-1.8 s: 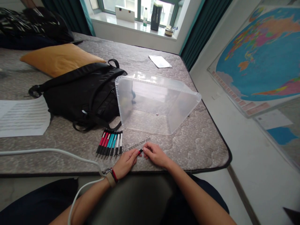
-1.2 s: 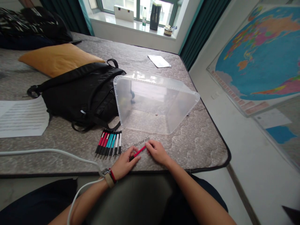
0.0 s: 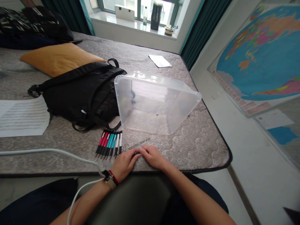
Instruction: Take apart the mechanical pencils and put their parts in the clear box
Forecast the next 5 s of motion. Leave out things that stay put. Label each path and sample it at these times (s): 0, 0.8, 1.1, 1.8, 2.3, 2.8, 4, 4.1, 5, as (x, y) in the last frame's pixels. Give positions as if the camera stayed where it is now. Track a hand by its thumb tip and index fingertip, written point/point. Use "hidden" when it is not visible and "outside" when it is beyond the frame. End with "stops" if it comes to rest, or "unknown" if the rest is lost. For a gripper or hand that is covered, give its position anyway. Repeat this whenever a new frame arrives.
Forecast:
small metal pencil tip: hidden hidden hidden (141, 151) (151, 136) (157, 129) (164, 120) stops
left hand: (140, 155)/(141, 153) (138, 153)/(139, 157) (139, 155)/(138, 153) (139, 155)/(139, 155) (137, 152)/(137, 159) (137, 153)/(136, 160) (138, 153)/(139, 151) (138, 153)/(140, 152) (138, 154)/(137, 153)
right hand: (140, 149)/(144, 157) (140, 149)/(144, 157) (140, 149)/(144, 157) (140, 150)/(144, 157) (151, 137)/(149, 137) (159, 130)/(158, 126) (145, 144)/(147, 149) (144, 145)/(147, 150) (138, 151)/(143, 156)

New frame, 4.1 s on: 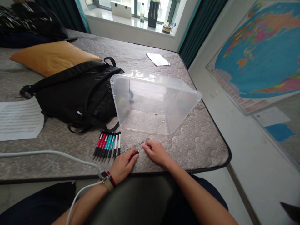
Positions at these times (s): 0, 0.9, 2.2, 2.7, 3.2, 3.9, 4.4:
red mechanical pencil barrel: (132, 156) (131, 158) (136, 153) stops
black pencil grip section: (135, 153) (134, 155) (142, 146) (142, 147) (140, 151) (141, 150) (142, 146)
left hand: (138, 155)/(139, 153) (137, 156)/(136, 154) (137, 150)/(137, 159) stops
right hand: (143, 146)/(147, 151) (137, 153)/(142, 158) (140, 148)/(142, 150) (141, 149)/(143, 147) (141, 146)/(145, 151) (140, 149)/(142, 148) (143, 148)/(143, 143)

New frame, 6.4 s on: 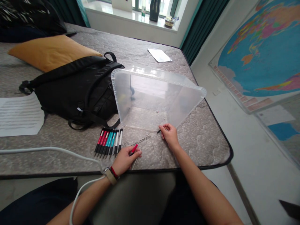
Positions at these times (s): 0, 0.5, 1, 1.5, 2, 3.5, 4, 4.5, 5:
red mechanical pencil barrel: (134, 149) (134, 149) (134, 149) (135, 150) (134, 148) (161, 110) (161, 110) (157, 113) (155, 108)
black pencil grip section: (159, 131) (164, 113) stops
thin white lead tube: (135, 162) (134, 162) (133, 162) (134, 161) (135, 161) (164, 121) stops
left hand: (142, 151)/(140, 155) (142, 150)/(140, 156) (142, 150)/(140, 155) (143, 152)/(141, 156) (143, 151)/(141, 157) (142, 152)/(142, 155) (142, 153)/(141, 156) (153, 117)/(153, 114) (153, 110)/(153, 110)
right hand: (160, 125)/(162, 128) (158, 131)/(157, 131) (157, 132)/(157, 128) (140, 149)/(146, 155) (141, 145)/(145, 153) unknown

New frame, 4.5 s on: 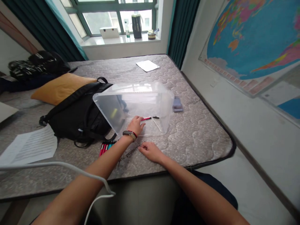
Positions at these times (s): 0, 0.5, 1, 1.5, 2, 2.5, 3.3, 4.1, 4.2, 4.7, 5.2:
red mechanical pencil barrel: (146, 119) (145, 114) (143, 111) (143, 128) (137, 121) stops
white mechanical pencil with black grip: (119, 152) (119, 152) (119, 152) (119, 152) (119, 152) (119, 152) (141, 152) (148, 154) (148, 153) (145, 159) (143, 159)
left hand: (144, 124)/(144, 120) (144, 117)/(144, 117) (145, 115)/(142, 115) (142, 128)/(142, 128) (134, 124)/(133, 121) (117, 154)/(116, 154) (142, 158)/(142, 156) (150, 156)/(149, 159) (151, 157)/(149, 162) (148, 165)/(145, 164) (148, 167)/(144, 160)
right hand: (139, 148)/(143, 152) (142, 147)/(145, 151) (142, 147)/(145, 151) (142, 147)/(144, 151) (141, 146)/(143, 150) (142, 149)/(144, 153) (149, 148)/(152, 157) (150, 149)/(157, 160) (150, 150)/(157, 160) (148, 155)/(155, 165) (147, 155)/(153, 165)

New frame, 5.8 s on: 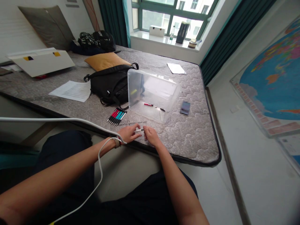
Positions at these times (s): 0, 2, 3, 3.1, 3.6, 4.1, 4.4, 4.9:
white mechanical pencil with black grip: (140, 131) (139, 129) (135, 127) (133, 127) (134, 120) (137, 122) (135, 127) (139, 126)
left hand: (141, 133)/(139, 131) (138, 131)/(136, 134) (138, 128)/(139, 130) (136, 124)/(137, 125) (135, 118)/(133, 117) (136, 122)/(131, 120) (137, 131)/(136, 127) (141, 128)/(141, 130)
right hand: (144, 126)/(144, 135) (143, 126)/(145, 134) (143, 124)/(142, 131) (141, 126)/(141, 133) (137, 129)/(136, 134) (144, 124)/(144, 130) (141, 127)/(142, 135) (143, 125)/(144, 132)

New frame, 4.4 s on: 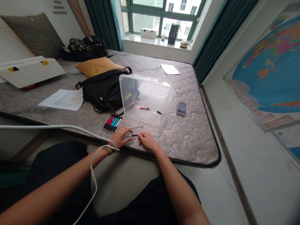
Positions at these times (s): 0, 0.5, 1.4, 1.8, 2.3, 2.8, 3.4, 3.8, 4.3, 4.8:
white mechanical pencil with black grip: (131, 134) (134, 134) (135, 135) (134, 134) (134, 135) (133, 133) (129, 132) (134, 133) (137, 130) (140, 129)
left hand: (133, 138)/(132, 134) (137, 135)/(137, 136) (137, 136)/(136, 140) (135, 134)/(135, 136) (136, 135)/(135, 136) (135, 132)/(134, 135) (132, 127)/(132, 134) (137, 133)/(135, 138) (138, 134)/(137, 132) (136, 133)/(137, 132)
right hand: (137, 133)/(139, 141) (140, 130)/(141, 138) (138, 131)/(140, 141) (138, 131)/(139, 138) (138, 132)/(140, 139) (143, 130)/(144, 135) (144, 128)/(145, 132) (137, 131)/(139, 138) (146, 125)/(146, 132) (148, 124)/(148, 131)

